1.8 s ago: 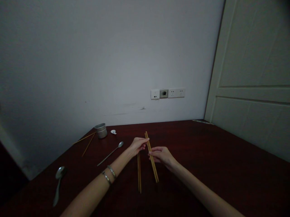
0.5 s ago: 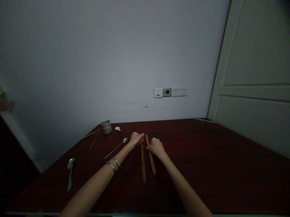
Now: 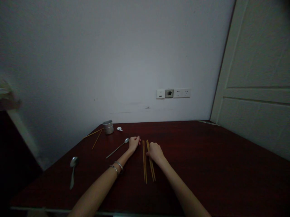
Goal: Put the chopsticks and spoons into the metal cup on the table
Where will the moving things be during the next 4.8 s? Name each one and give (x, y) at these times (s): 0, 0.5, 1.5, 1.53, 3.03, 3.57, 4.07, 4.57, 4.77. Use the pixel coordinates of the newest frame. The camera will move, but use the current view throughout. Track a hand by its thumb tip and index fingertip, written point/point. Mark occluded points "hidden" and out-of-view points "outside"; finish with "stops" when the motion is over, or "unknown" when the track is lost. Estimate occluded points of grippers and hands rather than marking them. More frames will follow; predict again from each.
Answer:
light wooden chopstick: (94, 133) (94, 133) (94, 133) (94, 133) (94, 133) (94, 132) (93, 130) (80, 115) (86, 107)
brown wooden chopstick: (97, 139) (97, 139) (97, 139) (97, 139) (97, 139) (97, 140) (99, 142) (97, 137) (107, 127)
right hand: (149, 154)/(150, 149) (149, 154)/(150, 150) (148, 149)/(149, 148) (148, 148)/(149, 147) (97, 140)/(100, 141) (98, 140)/(99, 141) (97, 144)/(98, 142) (96, 138)/(98, 142) (107, 129)/(107, 131)

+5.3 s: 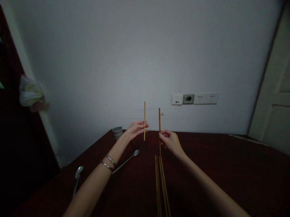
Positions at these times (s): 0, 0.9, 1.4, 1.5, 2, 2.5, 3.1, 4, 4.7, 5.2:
light wooden chopstick: (145, 121) (175, 144) (175, 148) (175, 148) (173, 146) (171, 145) (174, 149) (175, 183) (173, 188) (170, 186)
brown wooden chopstick: (160, 132) (178, 146) (177, 149) (177, 149) (174, 147) (174, 147) (176, 150) (177, 186) (174, 190) (173, 190)
left hand: (146, 126)/(147, 123) (177, 149)/(177, 144) (177, 152)/(176, 148) (177, 152)/(177, 148) (176, 152)/(175, 146) (176, 150)/(175, 146) (177, 154)/(175, 149) (157, 144)/(157, 145) (156, 146)/(156, 147) (156, 148)/(157, 148)
right hand: (159, 134)/(160, 136) (176, 146)/(176, 148) (175, 148)/(176, 151) (175, 148)/(176, 152) (173, 148)/(174, 150) (170, 140)/(173, 138) (171, 137)/(173, 137) (170, 170)/(172, 165) (168, 171)/(170, 170) (168, 171)/(169, 169)

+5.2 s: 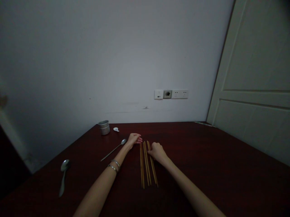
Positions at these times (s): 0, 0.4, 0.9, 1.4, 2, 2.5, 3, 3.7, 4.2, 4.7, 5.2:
long thin metal spoon: (114, 149) (114, 149) (114, 149) (114, 149) (115, 150) (116, 149) (128, 138) (148, 130) (150, 127) (149, 125) (156, 137)
left hand: (141, 136)/(141, 136) (139, 135)/(140, 135) (137, 134)/(138, 134) (135, 128)/(137, 128) (119, 148)/(117, 148) (119, 148)/(119, 148) (130, 134)/(129, 135) (149, 125)/(147, 126) (150, 122)/(149, 124) (152, 129)/(154, 128) (160, 132)/(157, 137)
right hand: (150, 151)/(151, 150) (150, 146)/(153, 149) (158, 141)/(159, 138) (159, 143)/(159, 139) (159, 143)/(159, 139) (159, 142)/(159, 139) (159, 142)/(159, 139) (158, 138)/(157, 137) (151, 134)/(151, 135) (156, 130)/(156, 132) (155, 124)/(155, 127)

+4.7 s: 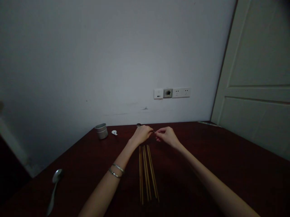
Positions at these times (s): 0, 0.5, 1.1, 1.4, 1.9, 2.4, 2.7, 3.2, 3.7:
long thin metal spoon: (148, 129) (155, 144) (156, 151) (157, 160) (156, 163) stops
left hand: (151, 133)/(153, 132) (160, 137)/(157, 142) (154, 135)/(152, 141) (145, 133)/(144, 139) (141, 136)/(141, 142) (141, 137)/(140, 143) (139, 137)/(140, 142) stops
right hand: (155, 134)/(155, 136) (153, 128)/(154, 131) (152, 136)/(154, 133) (151, 145)/(153, 143) (150, 151)/(153, 148) (151, 152)/(153, 149) (151, 152)/(153, 149) (154, 143)/(155, 144) (157, 141)/(158, 138)

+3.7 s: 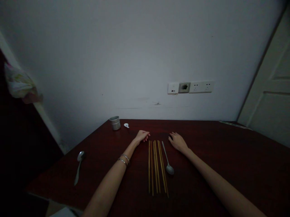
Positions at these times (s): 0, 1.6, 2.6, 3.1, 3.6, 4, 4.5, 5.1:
metal tablespoon: (78, 167) (79, 168) (125, 137) (166, 125) (163, 124) (162, 121) (167, 120) (168, 124)
left hand: (149, 132)/(150, 136) (81, 168)/(73, 173) (125, 141)/(123, 145) (167, 124)/(166, 128) (165, 122)/(165, 126) (162, 120)/(163, 124) (164, 123)/(168, 119) (168, 127)/(170, 126)
right hand: (169, 137)/(170, 135) (170, 140)/(171, 136) (170, 139)/(170, 136) (170, 138)/(170, 135) (169, 129)/(167, 131) (162, 130)/(162, 133) (173, 125)/(174, 129) (175, 120)/(175, 125)

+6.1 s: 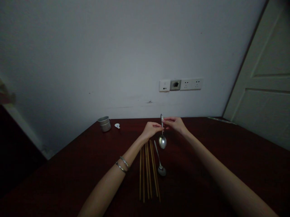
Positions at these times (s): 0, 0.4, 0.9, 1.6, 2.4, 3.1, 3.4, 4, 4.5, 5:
metal tablespoon: (162, 131) (166, 143) (163, 150) (163, 152) (162, 152) (163, 153) stops
left hand: (165, 129)/(164, 129) (151, 122)/(151, 125) (139, 124)/(139, 128) (138, 128)/(138, 130) (137, 129)/(138, 131) (137, 129)/(138, 131) (137, 126)/(138, 131) (120, 126)/(123, 130) (119, 125)/(121, 125) (124, 124)/(125, 125)
right hand: (162, 121)/(163, 121) (164, 132)/(165, 131) (161, 140)/(161, 140) (159, 144)/(162, 145) (159, 144)/(164, 147) (159, 147)/(163, 148) (161, 141)/(165, 145) (164, 137)/(165, 141) stops

